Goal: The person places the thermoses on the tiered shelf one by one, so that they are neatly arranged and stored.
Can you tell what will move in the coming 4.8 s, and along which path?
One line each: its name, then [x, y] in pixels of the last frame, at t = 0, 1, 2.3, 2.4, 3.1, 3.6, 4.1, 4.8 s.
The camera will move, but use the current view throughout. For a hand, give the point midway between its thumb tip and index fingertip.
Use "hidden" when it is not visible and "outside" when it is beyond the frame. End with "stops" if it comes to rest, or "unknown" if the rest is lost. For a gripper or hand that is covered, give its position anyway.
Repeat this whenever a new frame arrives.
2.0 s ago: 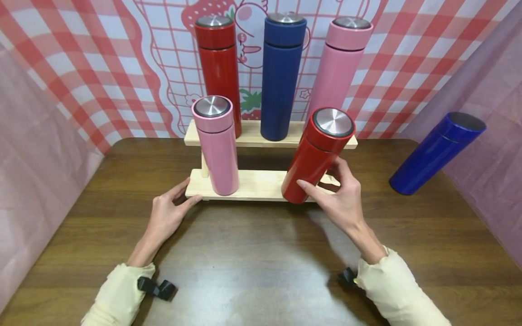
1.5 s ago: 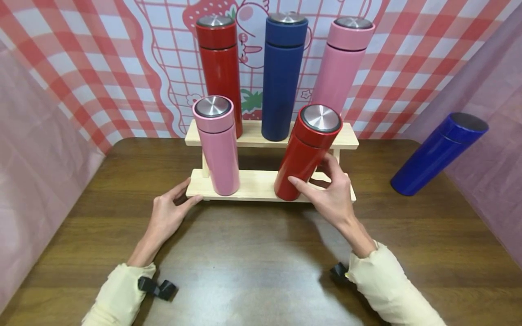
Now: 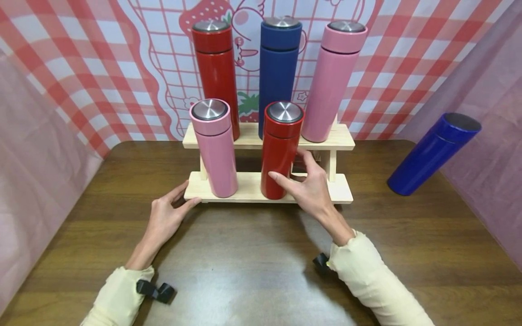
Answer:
right hand: [284, 162] [319, 172] [403, 185] [408, 185] [426, 182] [430, 176] [432, 167] [433, 160]

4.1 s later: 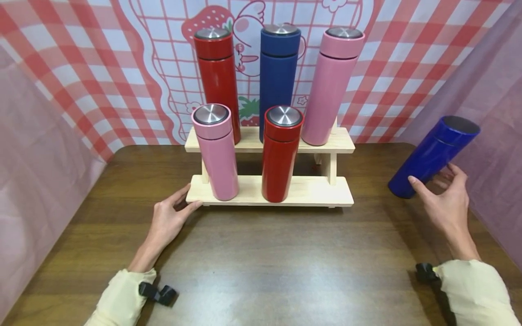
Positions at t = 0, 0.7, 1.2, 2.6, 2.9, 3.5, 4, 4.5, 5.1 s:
glossy royal blue thermos: [431, 158] [432, 157] [432, 158] [432, 163] [429, 163] [418, 159] [402, 156] [382, 156] [364, 156]
right hand: [432, 169] [433, 162] [433, 162] [429, 169] [427, 170] [415, 168] [399, 166] [382, 167] [365, 167]

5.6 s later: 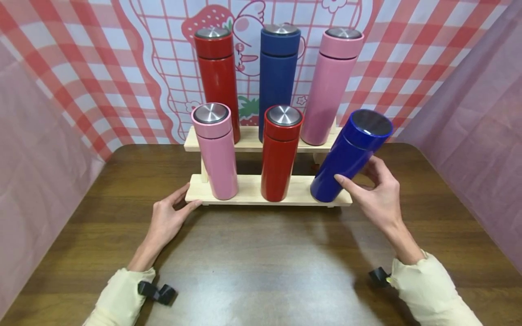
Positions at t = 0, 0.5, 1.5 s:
glossy royal blue thermos: [348, 157] [339, 158] [334, 157]
right hand: [351, 167] [344, 167] [339, 163]

